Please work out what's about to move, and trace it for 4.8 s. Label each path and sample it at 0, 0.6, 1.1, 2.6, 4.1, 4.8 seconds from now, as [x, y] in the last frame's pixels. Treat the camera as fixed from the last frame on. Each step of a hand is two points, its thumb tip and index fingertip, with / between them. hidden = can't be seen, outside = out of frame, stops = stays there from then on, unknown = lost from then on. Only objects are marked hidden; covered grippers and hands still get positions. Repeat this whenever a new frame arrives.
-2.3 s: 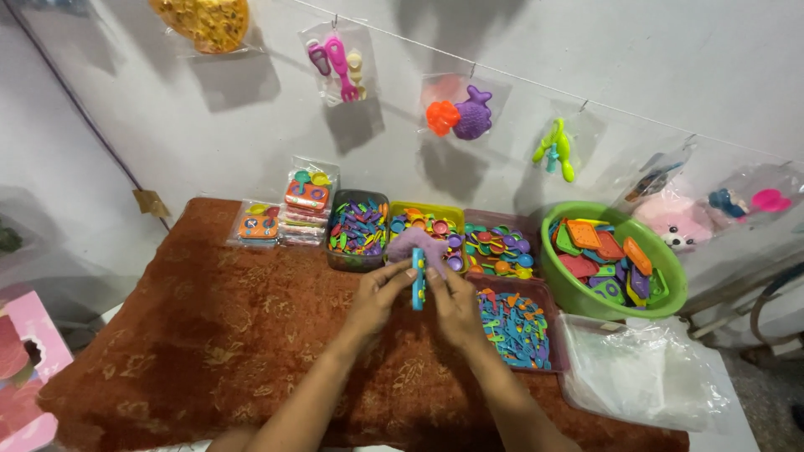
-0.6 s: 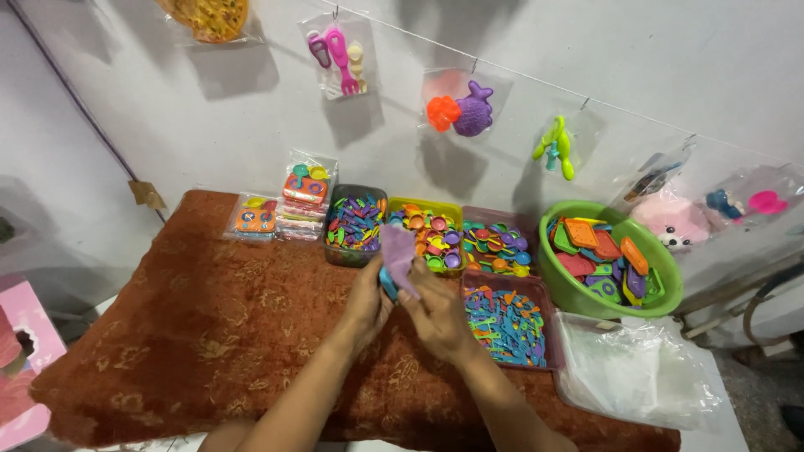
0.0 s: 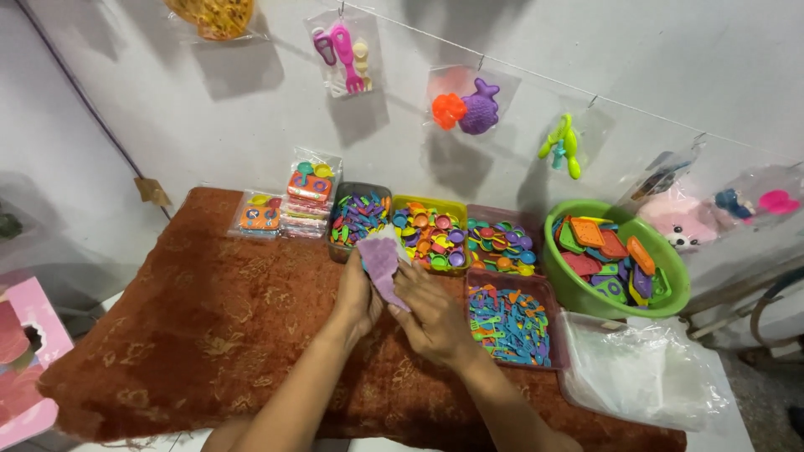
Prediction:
blue toy stove: [367, 265] [393, 277] [382, 277] [409, 276] [411, 274] [400, 266]
purple and white cloth: [382, 265] [408, 253] [397, 259] [425, 252] [422, 251] [417, 247]
left hand: [372, 246]/[391, 252] [383, 248]/[396, 269] [377, 243]/[393, 261] [422, 278]/[412, 244] [412, 279]/[413, 241] [395, 262]/[409, 246]
right hand: [387, 306]/[388, 288] [407, 284]/[406, 268] [402, 293]/[399, 272] [429, 277]/[421, 257] [430, 268]/[418, 251] [423, 274]/[418, 249]

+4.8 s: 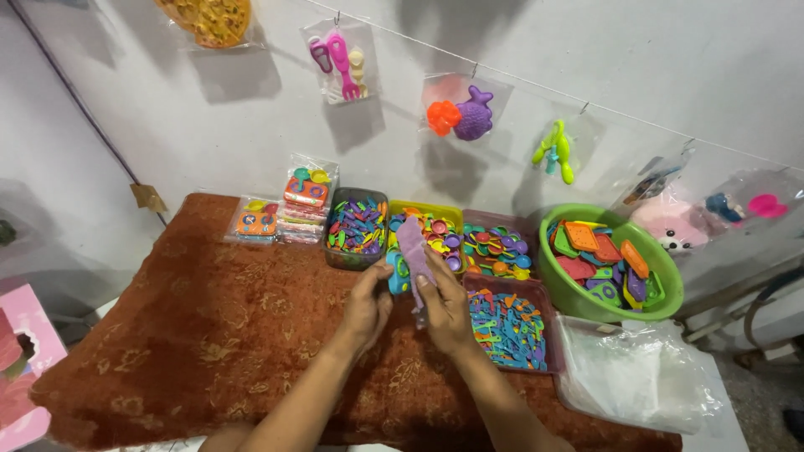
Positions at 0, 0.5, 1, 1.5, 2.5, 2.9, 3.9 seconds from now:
blue toy stove: [398, 271] [385, 264] [374, 262] [385, 276] [391, 275] [386, 266] [389, 278]
purple and white cloth: [415, 252] [406, 259] [401, 262] [401, 263] [412, 252] [414, 253] [398, 257]
left hand: [393, 268]/[408, 251] [370, 252]/[391, 252] [354, 251]/[374, 247] [373, 268]/[386, 261] [412, 278]/[413, 266] [406, 276]/[403, 261] [393, 269]/[394, 248]
right hand: [421, 279]/[416, 255] [407, 286]/[402, 267] [405, 285]/[401, 269] [408, 282]/[403, 250] [417, 277]/[409, 248] [413, 282]/[409, 256] [401, 283]/[397, 256]

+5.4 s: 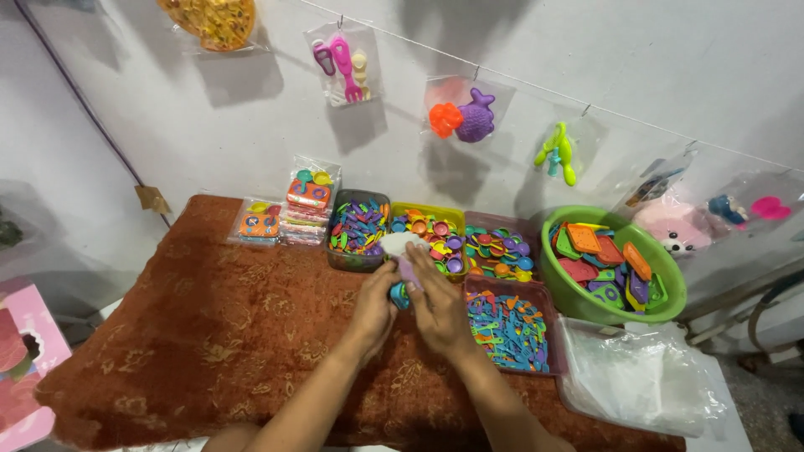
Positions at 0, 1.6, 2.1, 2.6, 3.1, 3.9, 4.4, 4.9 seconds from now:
blue toy stove: [400, 291] [409, 289] [417, 273] [422, 266] [422, 274] [418, 278] [412, 267] [399, 273]
purple and white cloth: [404, 256] [410, 269] [441, 258] [441, 260] [441, 263] [436, 258] [432, 261] [418, 266]
right hand: [411, 282]/[401, 254] [419, 292]/[410, 259] [425, 266]/[431, 257] [443, 262]/[426, 258] [438, 258]/[418, 245] [435, 266]/[419, 242] [429, 270]/[411, 265] [413, 275]/[407, 243]

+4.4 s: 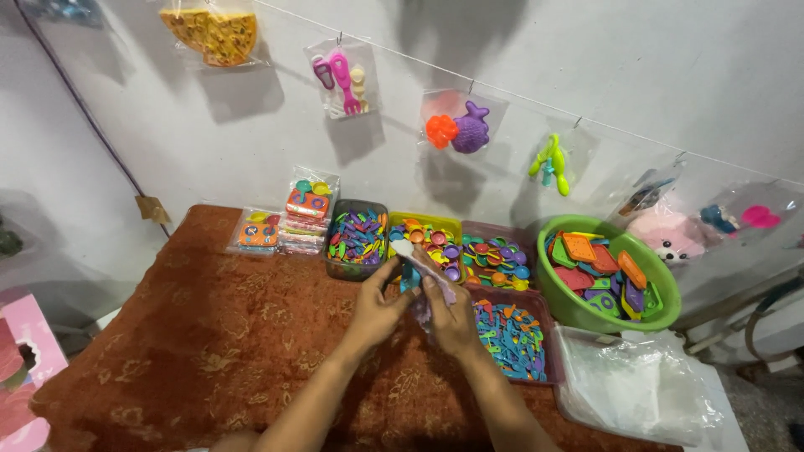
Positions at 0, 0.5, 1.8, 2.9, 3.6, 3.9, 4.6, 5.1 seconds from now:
blue toy stove: [410, 276] [396, 282] [390, 280] [396, 295] [388, 294] [392, 298] [391, 285] [389, 292]
purple and white cloth: [428, 270] [415, 275] [415, 279] [414, 292] [407, 291] [405, 291] [431, 273] [406, 276]
left hand: [418, 296]/[405, 256] [394, 272]/[399, 257] [375, 263]/[388, 248] [383, 267]/[402, 255] [383, 257]/[390, 264] [387, 263]/[397, 261] [377, 263]/[391, 275] [378, 270]/[393, 280]
right hand: [425, 279]/[408, 274] [410, 284]/[404, 252] [407, 286]/[401, 255] [407, 301]/[403, 268] [398, 302]/[388, 269] [400, 303]/[392, 268] [427, 275]/[414, 266] [408, 291]/[399, 261]

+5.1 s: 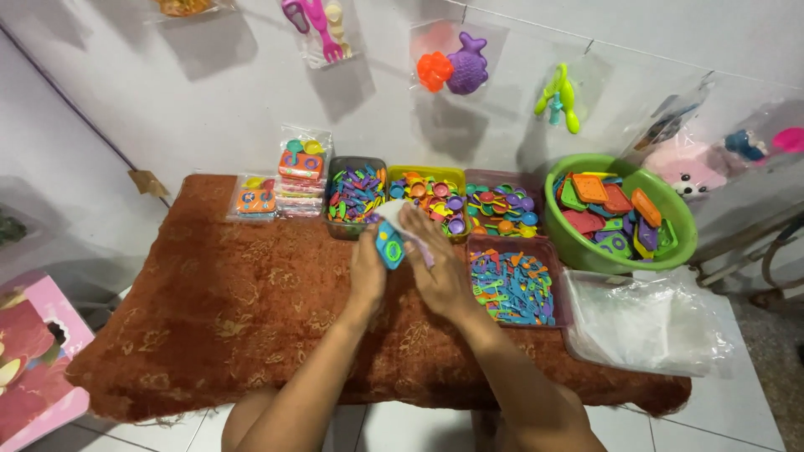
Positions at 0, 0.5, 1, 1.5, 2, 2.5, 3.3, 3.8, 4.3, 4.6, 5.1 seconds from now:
blue toy stove: [389, 245] [379, 243] [377, 248] [365, 237] [363, 235] [382, 240] [367, 236] [385, 251] [408, 247] [414, 235] [410, 243]
purple and white cloth: [404, 227] [394, 232] [394, 245] [382, 246] [385, 250] [406, 231] [380, 251] [396, 243] [416, 231] [435, 246] [423, 234]
left hand: [376, 223]/[394, 233] [362, 216]/[378, 225] [365, 215]/[377, 223] [338, 219]/[364, 214] [339, 209]/[359, 215] [355, 213]/[376, 216] [351, 215]/[364, 217] [378, 216]/[398, 218] [417, 249]/[403, 215] [426, 264]/[413, 210] [420, 264]/[417, 224]
right hand: [408, 242]/[397, 213] [397, 253]/[389, 221] [391, 259]/[378, 230] [386, 268]/[371, 243] [392, 261]/[372, 241] [414, 240]/[397, 221] [379, 270]/[368, 241] [396, 254]/[383, 224] [416, 238]/[404, 209] [442, 219]/[432, 218] [424, 239]/[415, 212]

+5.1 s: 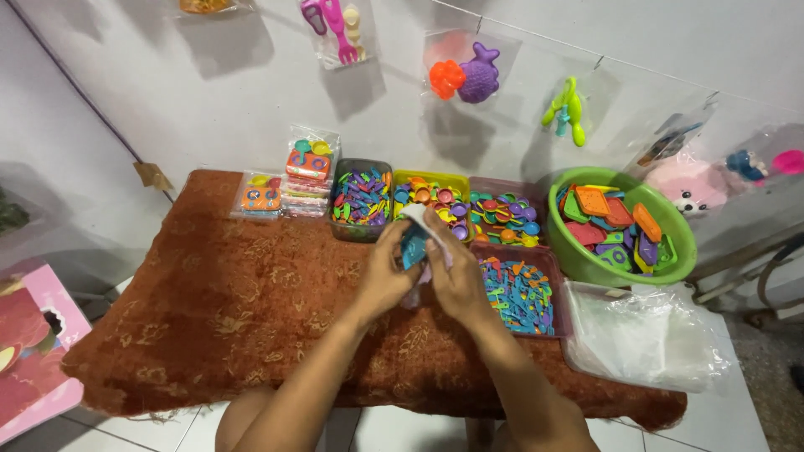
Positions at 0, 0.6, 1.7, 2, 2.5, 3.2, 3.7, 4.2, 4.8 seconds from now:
blue toy stove: [413, 246] [410, 244] [393, 246] [385, 251] [369, 248] [396, 248] [371, 235] [369, 233] [402, 234]
purple and white cloth: [428, 237] [429, 233] [411, 231] [399, 242] [388, 242] [414, 233] [393, 244] [391, 242] [425, 251]
left hand: [422, 268]/[421, 228] [425, 264]/[419, 222] [362, 221]/[393, 210] [366, 222]/[394, 211] [335, 214]/[378, 205] [392, 216]/[410, 236] [341, 215]/[364, 200] [339, 214]/[363, 200] [424, 249]/[413, 212]
right hand: [429, 243]/[421, 216] [425, 250]/[427, 215] [412, 252]/[403, 216] [402, 262]/[390, 227] [391, 269]/[381, 240] [410, 248]/[406, 212] [392, 267]/[386, 231] [394, 266]/[386, 229] [429, 243]/[418, 218]

